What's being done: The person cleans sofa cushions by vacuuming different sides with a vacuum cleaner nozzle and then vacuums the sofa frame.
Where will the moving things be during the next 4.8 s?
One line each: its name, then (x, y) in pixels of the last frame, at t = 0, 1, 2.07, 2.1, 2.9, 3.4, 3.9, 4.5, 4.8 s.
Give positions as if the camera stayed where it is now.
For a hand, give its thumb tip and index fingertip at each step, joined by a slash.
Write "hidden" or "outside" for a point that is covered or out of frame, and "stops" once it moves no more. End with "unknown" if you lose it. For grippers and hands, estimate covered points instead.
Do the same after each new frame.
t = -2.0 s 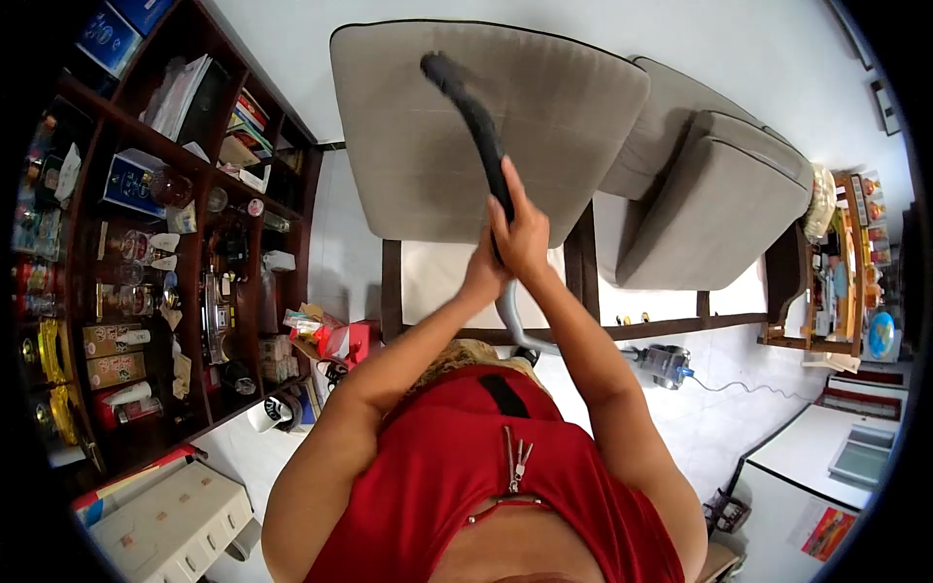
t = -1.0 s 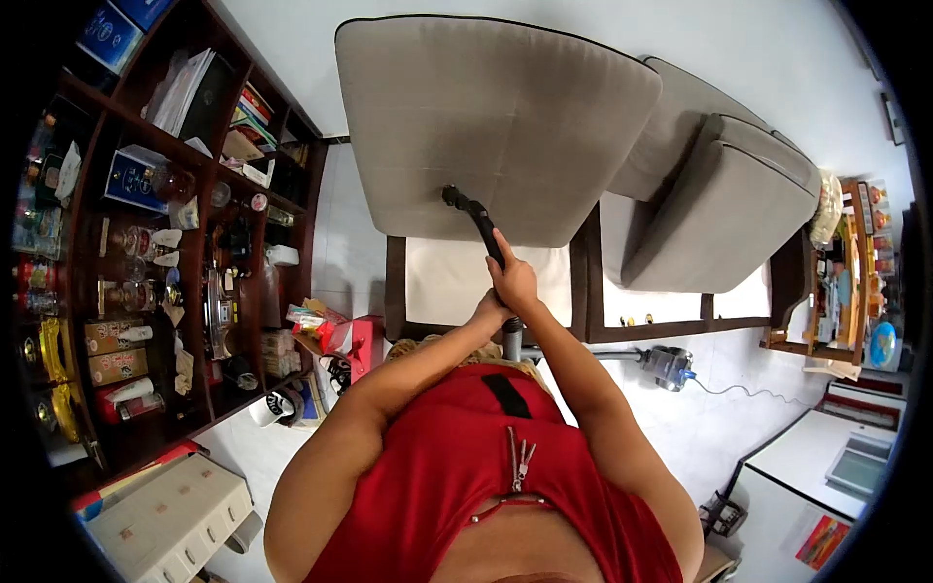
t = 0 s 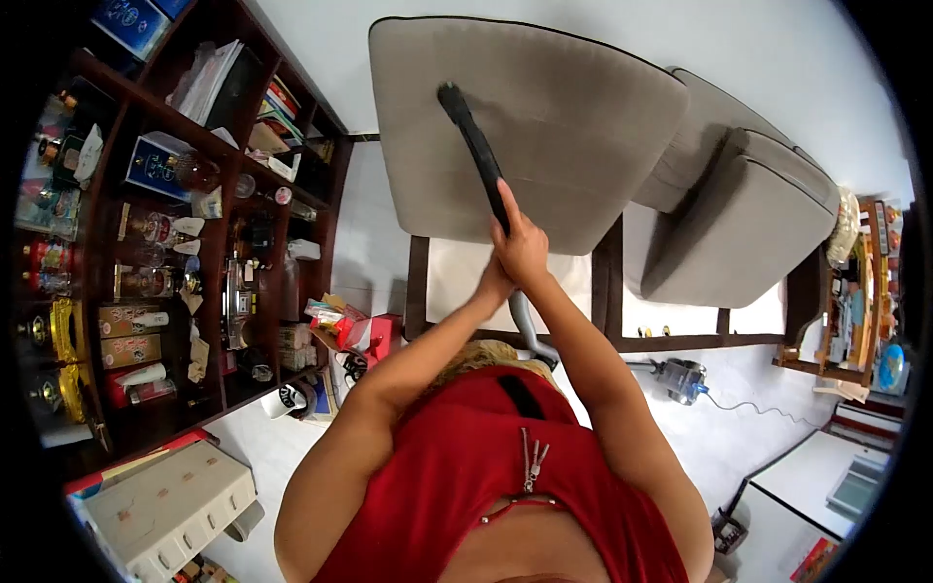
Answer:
black vacuum wand with brush nozzle and hose: (485, 165) (464, 152) (459, 222) (461, 226) (566, 164) (556, 258) (674, 182) (644, 243) (683, 239)
left hand: (531, 264)/(519, 235) (498, 169)/(478, 157) (480, 237)/(467, 232) (481, 243)/(469, 238) (597, 179)/(576, 167) (568, 259)/(556, 254) (698, 190)/(680, 176) (656, 257)/(645, 250) (705, 257)/(689, 251)
right hand: (492, 221)/(504, 180) (495, 247)/(501, 208) (491, 316)/(505, 316) (494, 319)/(507, 321) (562, 282)/(567, 275) (561, 346)/(566, 347) (646, 281)/(638, 284) (634, 332)/(627, 336) (655, 336)/(663, 315)

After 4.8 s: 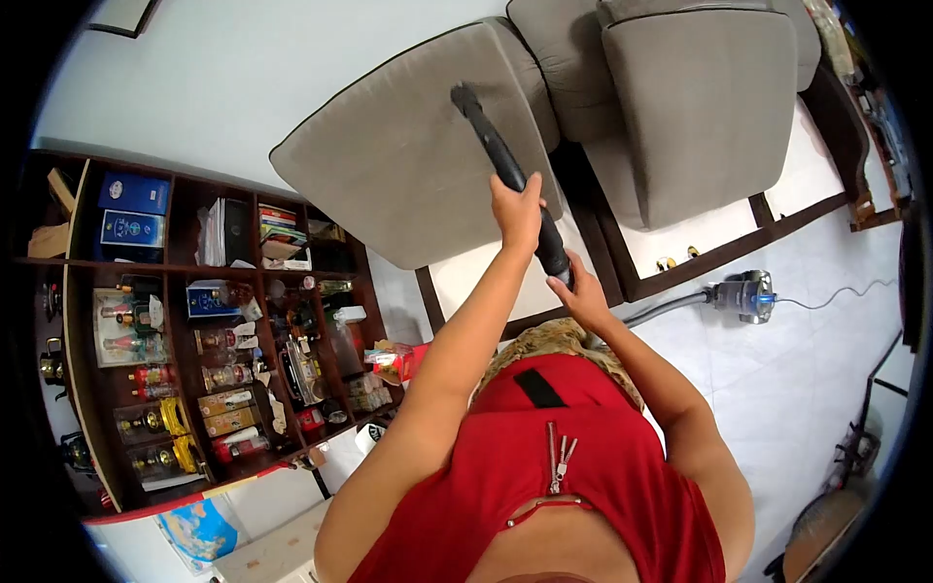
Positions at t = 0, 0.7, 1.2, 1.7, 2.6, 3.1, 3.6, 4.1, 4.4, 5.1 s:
black vacuum wand with brush nozzle and hose: (510, 172) (525, 126) (532, 162) (561, 77) (591, 120) (603, 155) (583, 95) (571, 168) (525, 153) (433, 214)
left hand: (538, 175)/(519, 180) (556, 149)/(536, 145) (566, 193)/(547, 191) (615, 136)/(578, 103) (630, 238)/(602, 219) (628, 255)/(608, 239) (618, 224)/(592, 212) (597, 263)/(579, 257) (540, 244)/(551, 247) (484, 278)/(476, 263)
right hand: (548, 280)/(564, 252) (542, 219)/(561, 188) (576, 229)/(578, 204) (559, 92)/(568, 57) (598, 127)/(599, 110) (601, 160)/(608, 146) (584, 95)/(587, 78) (571, 182)/(575, 153) (527, 175)/(527, 133) (440, 239)/(437, 206)

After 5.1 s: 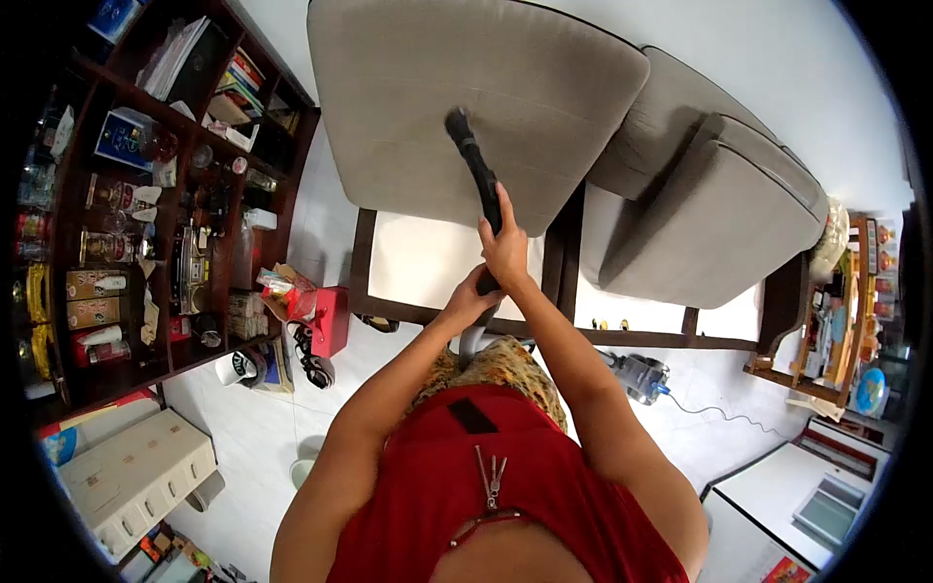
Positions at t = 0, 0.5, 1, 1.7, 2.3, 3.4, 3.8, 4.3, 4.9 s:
black vacuum wand with brush nozzle and hose: (487, 189) (428, 68) (404, 133) (374, 140) (350, 60) (407, 121) (444, 192) (610, 135) (638, 200)
left hand: (507, 289)/(494, 264) (459, 210)/(444, 193) (460, 267)/(445, 246) (446, 244)/(435, 228) (423, 162)/(414, 149) (456, 232)/(450, 220) (479, 282)/(471, 263) (604, 216)/(594, 199) (640, 270)/(632, 248)
right hand: (483, 222)/(502, 186) (411, 75)/(429, 36) (389, 155)/(398, 110) (367, 161)/(369, 119) (332, 63)/(338, 23) (397, 141)/(406, 98) (436, 203)/(450, 168) (594, 137)/(634, 112) (657, 241)/(668, 210)

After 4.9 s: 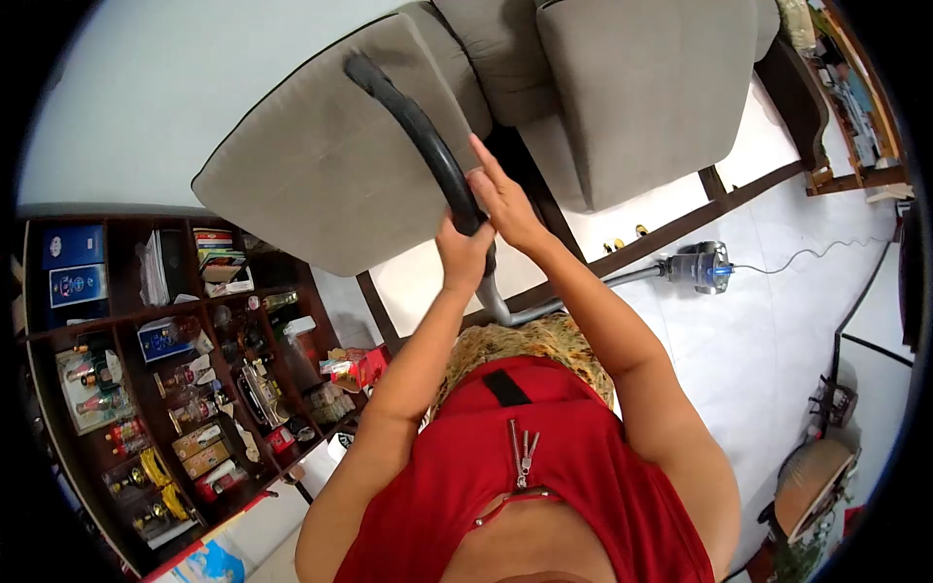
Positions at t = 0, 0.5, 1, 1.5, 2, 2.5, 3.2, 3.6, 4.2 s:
black vacuum wand with brush nozzle and hose: (437, 157) (488, 112) (525, 137) (490, 78) (523, 113) (541, 93) (618, 164) (624, 181) (600, 207)
grey sofa seat cushion: (347, 153) (347, 153) (347, 153) (347, 153) (365, 150) (362, 165) (364, 220) (379, 254) (387, 290)
left hand: (492, 215)/(474, 200) (535, 127)/(523, 125) (585, 206)/(557, 195) (412, 117)/(402, 102) (363, 45)/(341, 33) (368, 77)/(343, 68) (378, 170)/(363, 169) (393, 225)/(382, 224) (403, 282)/(386, 281)
right hand: (468, 184)/(472, 140) (529, 198)/(538, 164) (526, 161)/(543, 113) (467, 82)/(479, 47) (515, 123)/(524, 96) (547, 114)/(546, 84) (629, 185)/(618, 144) (648, 203)/(634, 171) (631, 218)/(611, 189)

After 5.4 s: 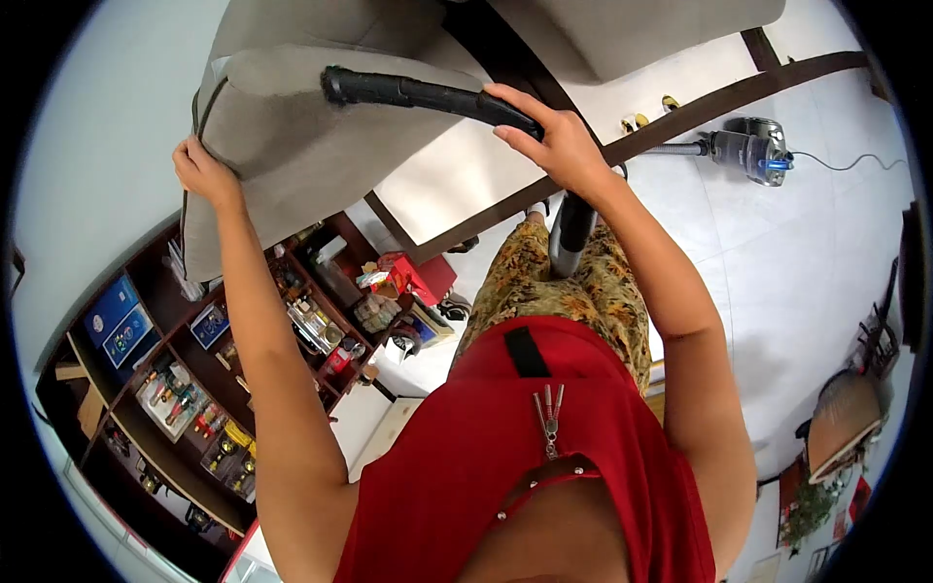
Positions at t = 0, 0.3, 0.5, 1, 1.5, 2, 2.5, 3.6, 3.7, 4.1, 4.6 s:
black vacuum wand with brush nozzle and hose: (488, 109) (506, 100) (505, 95) (452, 67) (446, 41) outside outside outside outside outside outside
grey sofa seat cushion: (313, 153) (306, 130) (302, 117) (302, 95) (285, 98) (264, 101) (268, 103) (247, 207) (251, 207) (248, 195) (253, 142)
left hand: (191, 138)/(194, 138) (184, 98)/(186, 101) (183, 77)/(186, 80) (197, 41)/(190, 46) (216, 36)/(194, 35) (238, 71)/(196, 58) (216, 90)/(177, 82) (246, 238)/(217, 231) (246, 242)/(217, 235) (233, 231)/(206, 225) (194, 158)/(172, 159)
right hand: (501, 135)/(493, 89) (504, 115)/(505, 82) (502, 110)/(505, 83) (446, 82)/(449, 50) (450, 60)/(459, 16) outside outside (342, 9)/outside outside outside (363, 9)/outside

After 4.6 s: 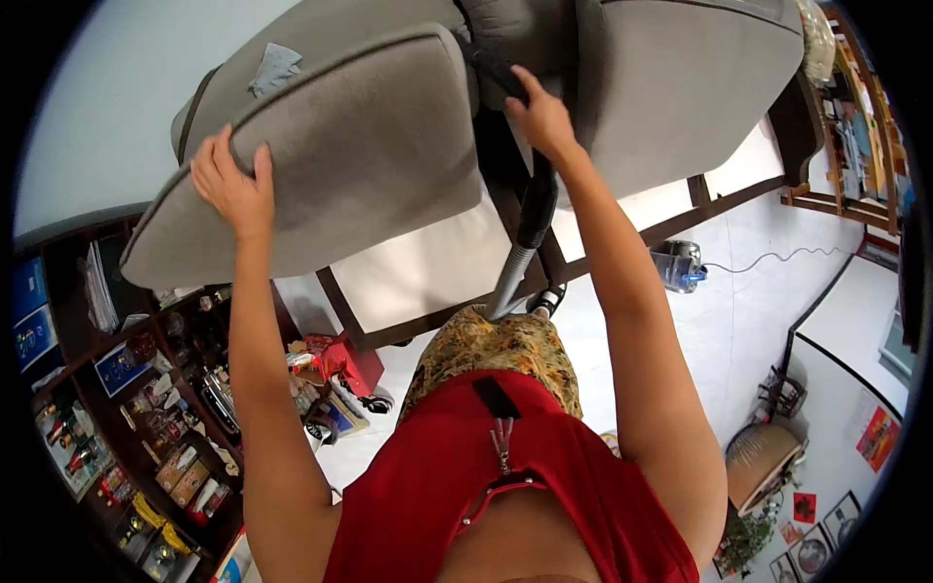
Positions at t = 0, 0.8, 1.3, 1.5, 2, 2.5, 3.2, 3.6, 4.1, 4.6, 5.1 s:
black vacuum wand with brush nozzle and hose: (519, 90) (528, 93) (587, 7) (565, 32) (523, 80) (583, 137) (668, 242) (639, 323) (596, 284) (606, 232) (596, 242)
grey sofa seat cushion: (335, 168) (336, 151) (327, 131) (332, 126) (306, 152) (318, 164) (337, 263) (378, 372) (382, 373) (397, 365) (406, 349)
left hand: (264, 144)/(227, 125) (289, 76)/(243, 42) (297, 72)/(246, 39) (300, 67)/(251, 33) (291, 82)/(242, 52) (291, 109)/(237, 73) (318, 277)/(257, 259) (406, 426)/(352, 415) (404, 430)/(363, 423) (354, 455)/(332, 436) (348, 453)/(336, 440)
right hand: (510, 102)/(518, 69) (525, 108)/(525, 75) (568, 9)/outside (557, 40)/(567, 8) (531, 117)/(533, 56) (583, 180)/(596, 118) (700, 297)/(703, 233) (687, 328)/(646, 296) (626, 294)/(590, 269) (633, 245)/(611, 213) (607, 251)/(588, 231)

